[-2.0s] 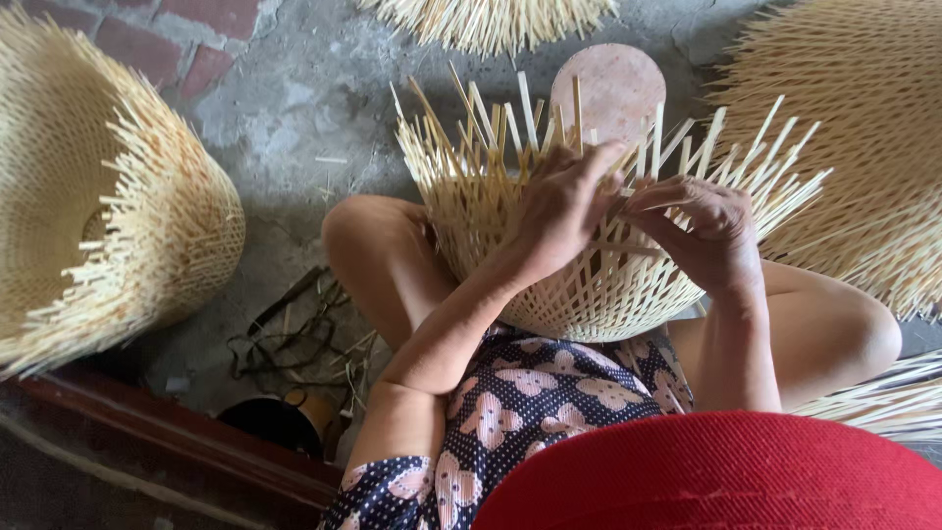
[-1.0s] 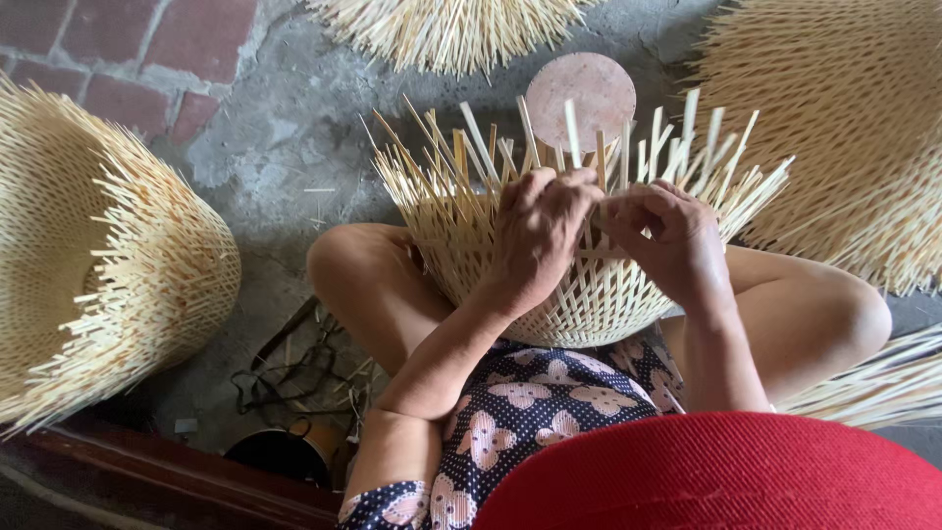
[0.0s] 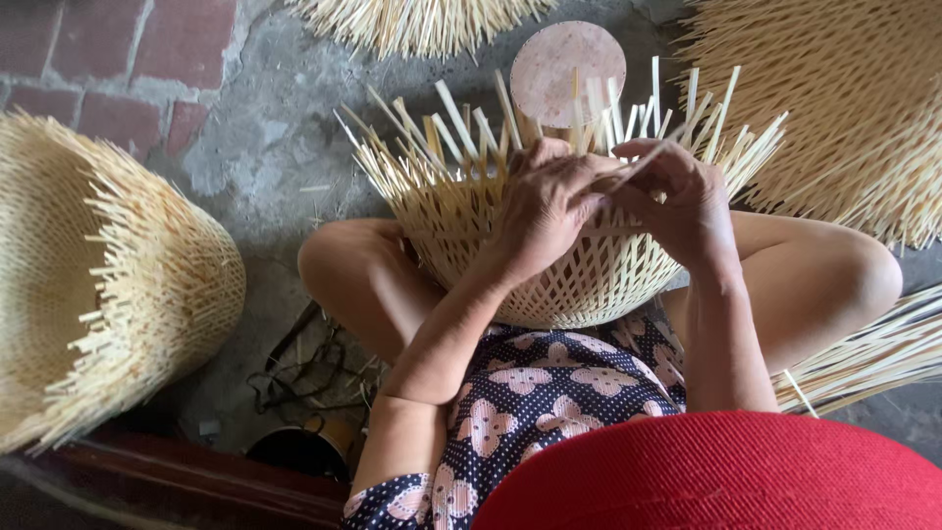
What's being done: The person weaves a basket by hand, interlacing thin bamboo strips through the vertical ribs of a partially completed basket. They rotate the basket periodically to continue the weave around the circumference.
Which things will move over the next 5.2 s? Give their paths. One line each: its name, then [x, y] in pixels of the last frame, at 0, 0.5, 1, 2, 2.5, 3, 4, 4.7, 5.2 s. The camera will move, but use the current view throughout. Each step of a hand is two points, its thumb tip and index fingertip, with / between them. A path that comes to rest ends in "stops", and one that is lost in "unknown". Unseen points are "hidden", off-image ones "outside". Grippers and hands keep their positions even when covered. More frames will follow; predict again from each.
partially woven bamboo basket: [556, 230] [559, 226] [554, 229] [570, 227] [534, 231] [534, 234] [541, 230] [549, 229] [572, 229]
left hand: [613, 194]/[620, 162] [546, 265]/[525, 217] [546, 277]/[537, 225] [479, 225]/[441, 195] [480, 231]/[467, 219] [494, 213]/[486, 190] [407, 203]/[370, 183] [367, 198]/[359, 189] [387, 184]/[404, 167]
right hand: [623, 189]/[623, 168] [615, 180]/[618, 158] [592, 166]/[604, 170] [721, 201]/[754, 180] [559, 214]/[561, 205] [520, 200]/[533, 178] [687, 200]/[770, 146] [687, 189]/[757, 144] [740, 189]/[752, 142]

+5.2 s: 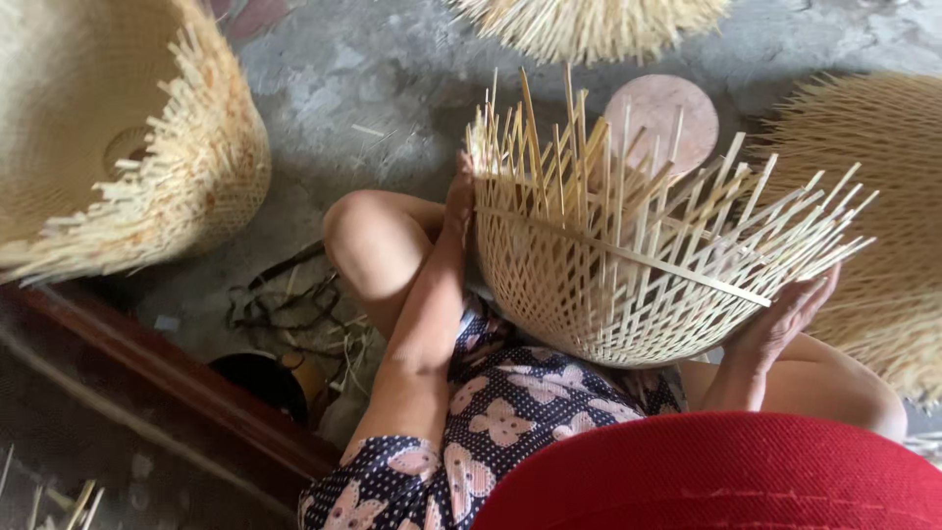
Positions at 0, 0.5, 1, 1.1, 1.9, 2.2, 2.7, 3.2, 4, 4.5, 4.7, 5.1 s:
partially woven bamboo basket: [630, 262] [614, 251] [635, 256] [638, 256] [633, 262] [633, 258] [636, 265] [638, 268] [648, 267] [638, 265] [631, 268] [630, 265]
left hand: [463, 151]/[481, 141] [464, 150]/[460, 128] [520, 169]/[515, 154] [591, 218]/[585, 205] [655, 233]/[653, 224] [653, 244]/[662, 219] [659, 220]/[682, 217] [665, 205]/[688, 191] [664, 240]/[690, 226] [673, 243]/[698, 195] [675, 256]/[686, 241] [675, 229]/[699, 219]
right hand: [818, 285]/[834, 247] [802, 273]/[816, 251] [787, 271]/[790, 269] [707, 250]/[721, 238] [666, 244]/[682, 246] [675, 258]/[689, 253] [670, 252]/[686, 249] [682, 252]/[696, 246] [719, 254]/[737, 235] [688, 260]/[704, 261] [685, 257]/[698, 258] [718, 276]/[725, 252]

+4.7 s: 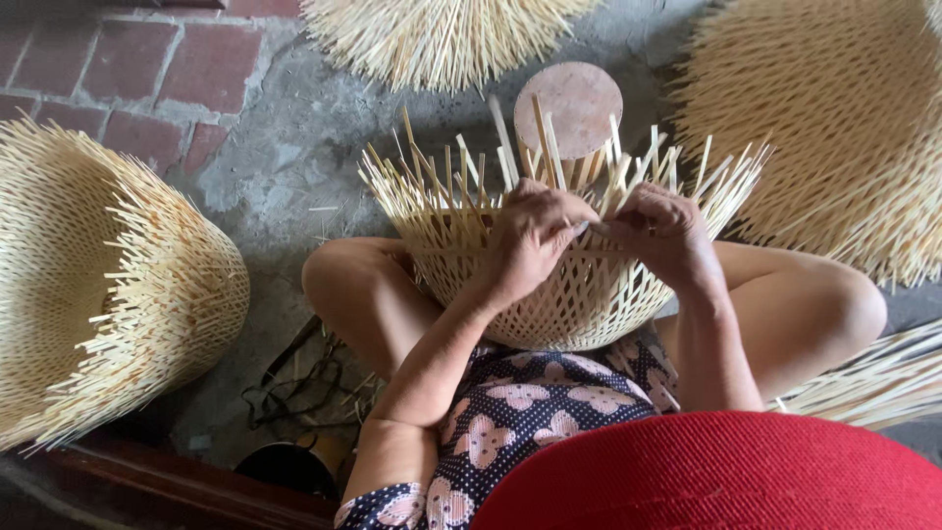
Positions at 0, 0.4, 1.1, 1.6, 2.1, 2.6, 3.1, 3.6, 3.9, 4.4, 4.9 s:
partially woven bamboo basket: [556, 256] [554, 254] [565, 260] [564, 250] [536, 254] [529, 261] [532, 257] [530, 260] [529, 257] [537, 255] [541, 259]
left hand: [589, 231]/[588, 217] [583, 206]/[594, 191] [586, 223]/[620, 211] [572, 230]/[560, 210] [487, 245]/[478, 235] [499, 233]/[493, 221] [507, 223]/[501, 226] [525, 237]/[515, 219] [532, 228]/[528, 207] [521, 223]/[531, 188] [537, 229]/[552, 204]
right hand: [603, 228]/[614, 225] [633, 236]/[629, 212] [673, 226]/[682, 220] [649, 244]/[667, 226] [580, 247]/[583, 241] [519, 231]/[533, 221] [528, 234]/[547, 227] [539, 237]/[539, 223] [555, 219]/[562, 210] [555, 230]/[556, 217] [590, 230]/[596, 227]

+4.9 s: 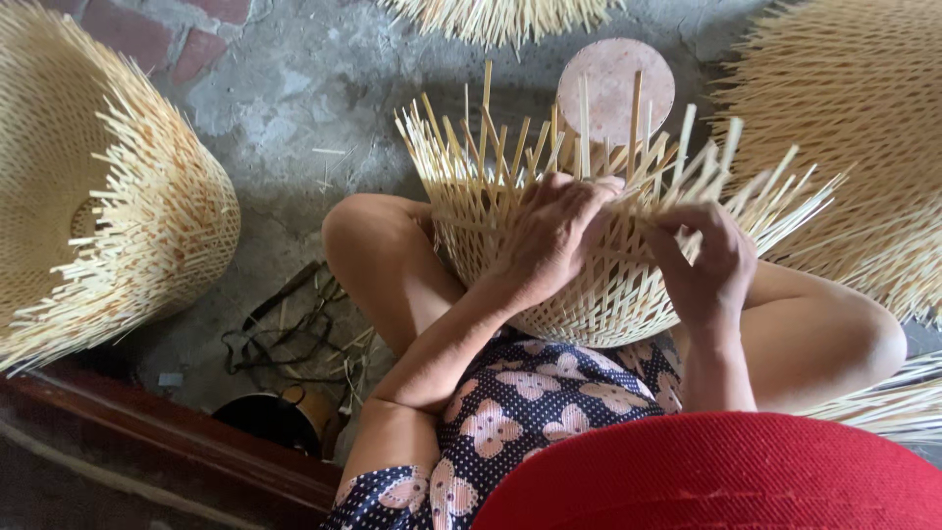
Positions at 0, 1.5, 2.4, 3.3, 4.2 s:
left hand: [587, 215]/[614, 191] [604, 203]/[613, 163] [616, 208]/[609, 151] [426, 172]/[404, 151] [416, 155]/[457, 158]
right hand: [647, 225]/[657, 222] [624, 211]/[637, 192] [652, 198]/[671, 184] [743, 247]/[780, 206] [771, 249]/[790, 204]

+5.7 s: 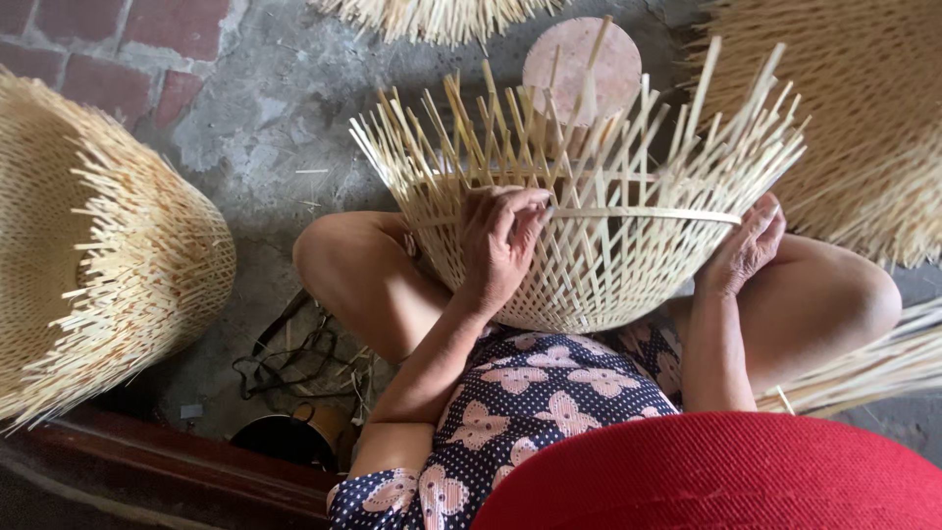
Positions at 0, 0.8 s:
right hand: [770, 206]/[761, 194] [727, 216]/[731, 221]

